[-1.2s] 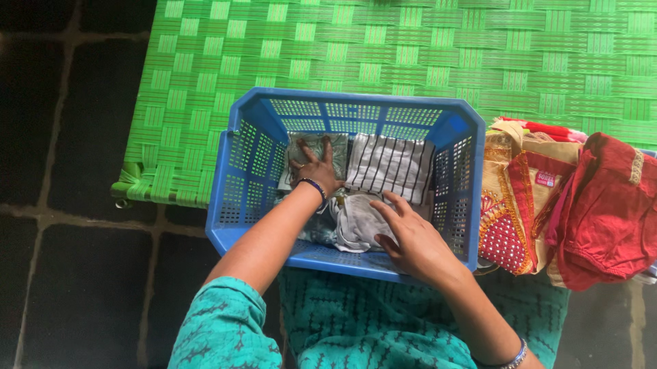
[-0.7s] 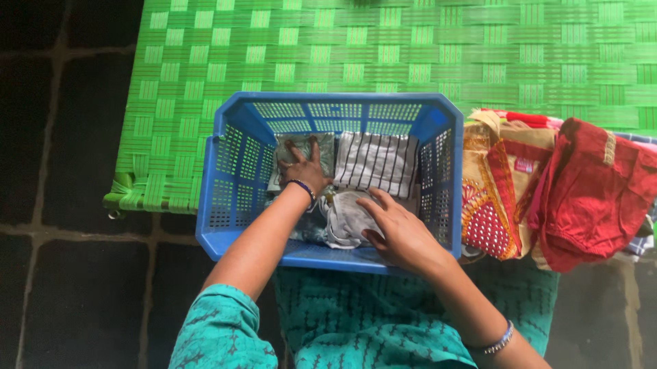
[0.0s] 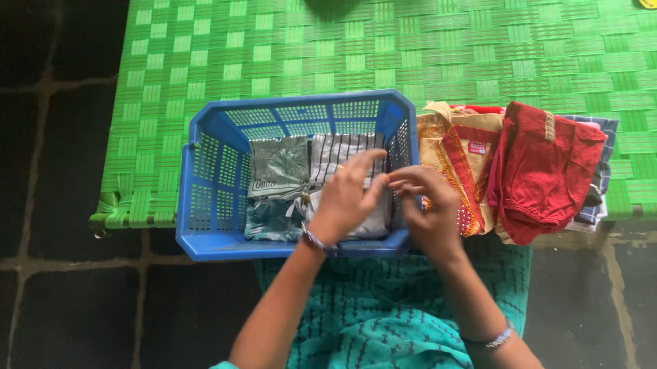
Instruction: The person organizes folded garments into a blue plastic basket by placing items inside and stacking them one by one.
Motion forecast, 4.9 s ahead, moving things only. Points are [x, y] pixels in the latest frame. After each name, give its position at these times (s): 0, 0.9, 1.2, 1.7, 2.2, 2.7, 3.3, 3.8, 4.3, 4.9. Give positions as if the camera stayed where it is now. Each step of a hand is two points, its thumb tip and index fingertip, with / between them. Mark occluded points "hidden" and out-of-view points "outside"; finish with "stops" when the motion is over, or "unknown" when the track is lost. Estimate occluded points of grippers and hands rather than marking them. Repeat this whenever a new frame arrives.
red folded blouse with gold trim: [546, 169] [549, 162] [558, 159] [557, 164] [525, 171] [434, 164] [348, 177] [336, 204] [332, 207] [326, 209]
left hand: [383, 176]/[380, 153] [449, 239]/[442, 206] [450, 239]/[443, 207] [452, 239]/[445, 209] [457, 233]/[448, 192] [434, 222]/[414, 169] [295, 190]/[290, 158] [298, 227]/[286, 192] [323, 231]/[323, 170] [348, 212]/[343, 193]
right hand: [406, 186]/[395, 173] [511, 180]/[534, 164] [553, 177]/[553, 174] [570, 176]/[563, 167] [570, 180]/[561, 182] [478, 184]/[469, 173] [367, 217]/[355, 205] [352, 237]/[348, 228] [353, 231]/[358, 220] [351, 224]/[350, 210]

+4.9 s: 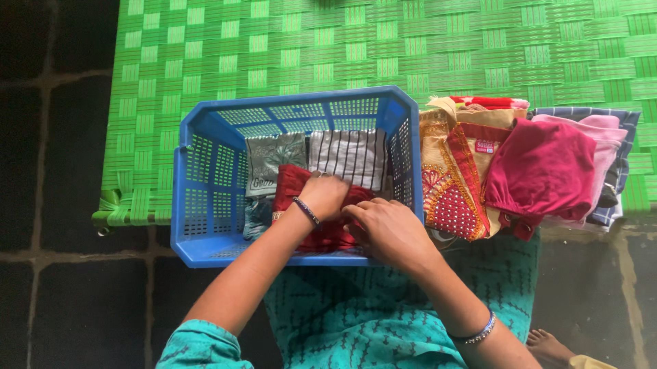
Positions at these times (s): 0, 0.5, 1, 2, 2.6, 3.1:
red folded blouse with gold trim: [323, 210] [335, 205] [335, 205] [341, 203] stops
left hand: [347, 211]/[342, 191] [358, 203]/[362, 186] [349, 209]/[354, 178] [367, 225]/[384, 189] [365, 225]/[385, 187] [369, 219]/[384, 183]
right hand: [348, 228]/[347, 213] [351, 221]/[351, 211] stops

